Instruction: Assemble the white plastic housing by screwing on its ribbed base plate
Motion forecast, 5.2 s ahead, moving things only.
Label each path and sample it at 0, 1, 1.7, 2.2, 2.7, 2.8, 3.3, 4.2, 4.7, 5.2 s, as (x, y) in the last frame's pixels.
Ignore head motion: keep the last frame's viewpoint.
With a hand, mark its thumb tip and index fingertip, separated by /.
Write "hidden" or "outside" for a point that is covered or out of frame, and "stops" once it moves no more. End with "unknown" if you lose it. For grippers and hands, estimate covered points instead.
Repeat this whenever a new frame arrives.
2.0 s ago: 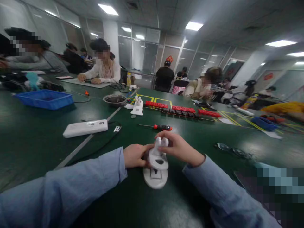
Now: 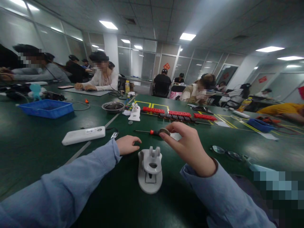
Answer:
white plastic housing with ribbed base: (150, 172) (148, 148) (148, 152) (149, 154) (151, 165) stops
white forked hinge piece: (154, 153) (145, 130) (149, 132) (151, 133) hidden hidden hidden hidden hidden hidden
red and black screwdriver: (153, 132) (153, 132) (153, 132) (153, 132) (153, 132) (153, 132) (152, 129) (237, 102) (232, 115) hidden
round metal washer: (164, 132) (151, 142) (148, 141) (150, 143) hidden hidden hidden hidden hidden hidden
left hand: (139, 147)/(140, 144) (148, 143)/(141, 150) (145, 147)/(140, 151) (146, 148)/(140, 153) unknown
right hand: (162, 134)/(165, 135) (154, 144)/(152, 146) (153, 147)/(152, 140) (154, 148)/(154, 143) (159, 145)/(157, 139) (161, 140)/(160, 137) (157, 134)/(155, 130) (249, 95)/(229, 98) unknown

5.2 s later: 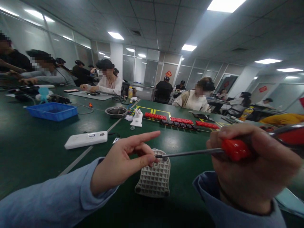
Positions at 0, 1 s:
red and black screwdriver: (237, 149) (219, 128)
small dark screw: (158, 156) (156, 140)
left hand: (154, 157)/(159, 132) (149, 152)/(148, 167)
right hand: (242, 133)/(223, 140) (222, 115)/(212, 123)

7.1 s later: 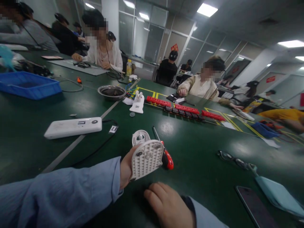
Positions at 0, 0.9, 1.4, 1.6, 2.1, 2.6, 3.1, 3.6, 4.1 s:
white plastic housing with ribbed base: hidden (158, 207) (154, 195) (157, 195) (155, 187) (152, 180) (165, 137) (164, 138) (152, 180)
white forked hinge piece: hidden (155, 170) (160, 167) (160, 170) (190, 137) (176, 151) stops
right hand: (148, 198)/(143, 195) (190, 166)/(183, 154) (186, 134)/(174, 133) (148, 171)/(149, 160) (181, 129)/(182, 133) (178, 128)/(175, 138) (179, 121)/(168, 118) (173, 125)/(170, 122) (158, 156)/(153, 158)

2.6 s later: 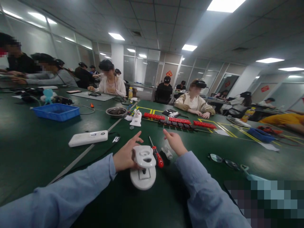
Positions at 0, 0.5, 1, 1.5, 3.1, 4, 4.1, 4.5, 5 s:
white plastic housing with ribbed base: (143, 168) (153, 137) (152, 138) (145, 172) (141, 185) stops
white forked hinge piece: (167, 151) (167, 151) (167, 151) (167, 151) (167, 151) (167, 151) (167, 151) (165, 151) (144, 160)
round metal washer: hidden hidden hidden hidden (133, 139) (134, 145) stops
left hand: (142, 168)/(141, 132) (124, 132)/(140, 131) (146, 141)/(149, 137) (136, 137)/(139, 140) (138, 134)/(141, 130) (140, 139)/(144, 138) stops
right hand: (163, 131)/(164, 141) (162, 126)/(156, 125) (158, 129)/(157, 128) (148, 151)/(145, 155) unknown

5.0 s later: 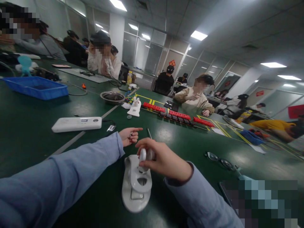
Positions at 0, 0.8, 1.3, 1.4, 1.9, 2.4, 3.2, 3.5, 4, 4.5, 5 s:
white plastic housing with ribbed base: (136, 185) (136, 185) (137, 184) (136, 184) (145, 164) (145, 163) (145, 163) (145, 163) (145, 163) (146, 161) (148, 147)
white forked hinge piece: (145, 159) (145, 173) (143, 166) (142, 166) (151, 146) (152, 146) (152, 146) (152, 146) (152, 146) (152, 146) (148, 128)
round metal washer: (131, 136) (129, 137) hidden hidden hidden hidden hidden (128, 120) (145, 150) (186, 126) (158, 138)
left hand: (138, 130)/(142, 129) (139, 130)/(142, 130) (138, 131)/(142, 131) (138, 131)/(141, 131) (138, 131)/(142, 131) (142, 137)/(145, 137) (143, 136)/(145, 136) (133, 117)/(136, 114) (142, 129)/(158, 131) (146, 150)/(148, 140) (151, 142)/(141, 149)
right hand: (140, 165)/(138, 149) (145, 154)/(133, 162) (142, 149)/(135, 167) (142, 147)/(136, 165) (152, 134)/(147, 146) (166, 121)/(158, 121) (155, 127)/(159, 122) (189, 111)/(184, 109) (135, 158)/(140, 147) (185, 125)/(181, 135) (160, 137)/(161, 135)

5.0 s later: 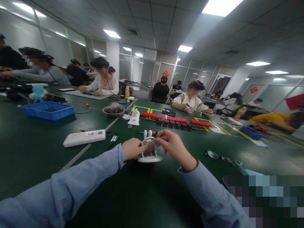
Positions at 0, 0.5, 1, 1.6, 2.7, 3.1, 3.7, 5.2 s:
white plastic housing with ribbed base: (150, 152) (148, 149) (146, 148) (147, 148) (148, 161) stops
red and black screwdriver: (154, 133) (154, 133) (154, 133) (154, 133) (154, 133) (154, 132) (166, 125) (202, 211)
round metal washer: (156, 140) (155, 142) (148, 140) (147, 140) hidden hidden hidden hidden
left hand: (151, 146)/(143, 153) (148, 143)/(148, 146) (146, 146)/(145, 148) (147, 146)/(145, 149) (143, 142)/(140, 149) (136, 141)/(137, 136) (135, 138)/(136, 136) (142, 190)/(145, 185)
right hand: (157, 139)/(158, 137) (155, 144)/(155, 141) (150, 143)/(149, 142) (150, 143)/(150, 142) (151, 154)/(150, 151) (157, 136)/(155, 132) (172, 122)/(169, 117) (223, 210)/(205, 199)

